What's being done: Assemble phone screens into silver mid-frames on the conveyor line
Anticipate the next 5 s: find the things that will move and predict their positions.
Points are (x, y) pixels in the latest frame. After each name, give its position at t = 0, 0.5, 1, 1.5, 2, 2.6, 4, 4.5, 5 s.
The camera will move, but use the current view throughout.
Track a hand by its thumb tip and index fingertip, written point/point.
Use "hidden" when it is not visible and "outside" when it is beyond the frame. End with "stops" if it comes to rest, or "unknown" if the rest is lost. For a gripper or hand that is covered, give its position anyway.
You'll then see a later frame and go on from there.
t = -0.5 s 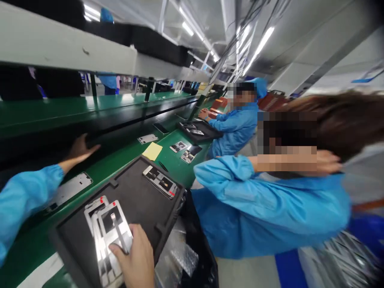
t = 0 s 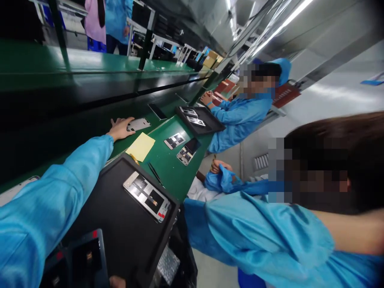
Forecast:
silver phone mid-frame: (137, 125) (53, 137) outside outside outside outside hidden outside outside
phone screen panel: outside (98, 283) hidden hidden hidden hidden hidden hidden hidden

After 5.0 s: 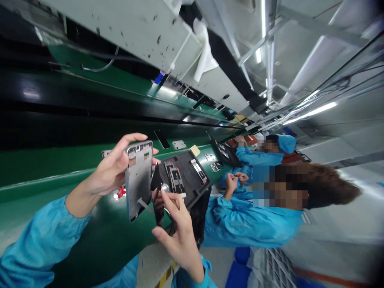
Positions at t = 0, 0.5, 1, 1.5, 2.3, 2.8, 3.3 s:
silver phone mid-frame: (139, 179) (135, 202) (153, 192) (137, 187) (162, 228) (153, 224) (133, 216)
phone screen panel: (160, 192) (163, 227) (152, 189) (129, 178) (135, 209) (133, 207) (133, 202)
left hand: (129, 152)/(145, 140) (111, 184)/(138, 155) (163, 174)/(158, 159) (160, 168)/(152, 154) (170, 184)/(170, 187) (180, 202)/(176, 187) (153, 178)/(153, 155)
right hand: (152, 231)/(160, 190) (150, 261)/(162, 209) (151, 220)/(156, 183) (124, 204)/(141, 171) (198, 203)/(170, 210) (191, 193)/(166, 207) unknown

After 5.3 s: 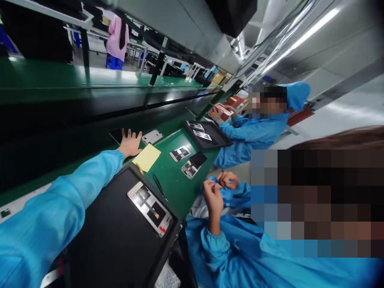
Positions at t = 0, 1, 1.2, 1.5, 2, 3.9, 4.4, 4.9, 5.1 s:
phone screen panel: (119, 136) outside stops
silver phone mid-frame: (152, 138) (93, 216) (42, 284) outside outside outside outside outside outside

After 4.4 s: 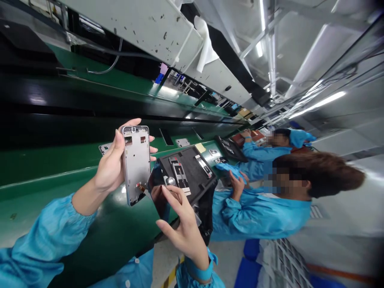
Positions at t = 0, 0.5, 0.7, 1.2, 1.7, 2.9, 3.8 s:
silver phone mid-frame: (137, 164) (153, 179) (155, 179) (147, 182) (165, 218) (149, 182) (135, 170)
phone screen panel: (157, 190) (160, 180) (153, 176) (146, 179) (151, 209) (137, 177) (127, 169)
left hand: (123, 125)/(140, 122) (157, 159)/(155, 144) (163, 165)/(158, 148) (170, 159)/(165, 149) (192, 189)/(194, 196) (140, 131)/(150, 137) (101, 128)/(131, 130)
right hand: (157, 221)/(161, 187) (155, 204)/(164, 171) (151, 205)/(159, 171) (136, 204)/(145, 175) (200, 196)/(170, 198) (163, 207)/(155, 225) (154, 194)/(141, 211)

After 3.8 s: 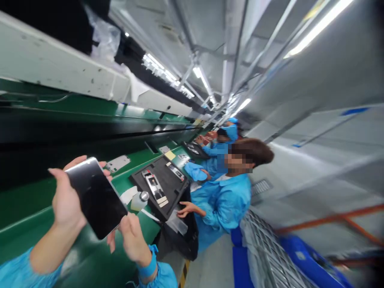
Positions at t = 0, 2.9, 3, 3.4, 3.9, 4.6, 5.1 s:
phone screen panel: (96, 198) hidden hidden (131, 153) stops
silver phone mid-frame: (164, 150) (160, 134) (151, 140) (137, 219) (137, 186) (109, 182) (111, 207)
phone screen panel: (155, 188) hidden hidden (163, 182) (144, 169) (118, 148) (142, 174)
left hand: (51, 164)/(87, 158) (161, 127)/(162, 126) (154, 127)/(156, 127) (150, 176)/(158, 178) (142, 192)/(145, 169) (110, 162)/(121, 149) (114, 163)/(140, 165)

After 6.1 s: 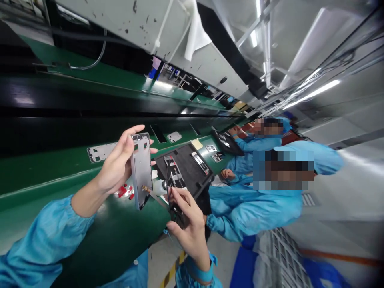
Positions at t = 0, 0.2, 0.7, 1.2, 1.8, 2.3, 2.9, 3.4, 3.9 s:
silver phone mid-frame: (142, 170) (139, 168) (151, 174) (155, 176) (147, 179) (157, 200) (159, 207) (133, 175) (134, 171)
phone screen panel: (170, 190) (165, 189) (160, 188) (157, 186) (145, 174) (145, 194) (148, 198) (129, 170) (131, 169)
left hand: (134, 132)/(144, 129) (128, 128)/(141, 127) (151, 148)/(152, 140) (157, 154)/(157, 143) (162, 161)/(155, 148) (175, 164)/(174, 171) (172, 180)/(170, 178) (131, 127)/(138, 132) (115, 129)/(136, 132)
right hand: (166, 222)/(171, 187) (162, 222)/(166, 187) (161, 219)/(162, 182) (155, 216)/(164, 182) (143, 204)/(148, 167) (191, 177)/(154, 173) (186, 184)/(157, 185) (152, 200)/(143, 216) (151, 198)/(145, 214)

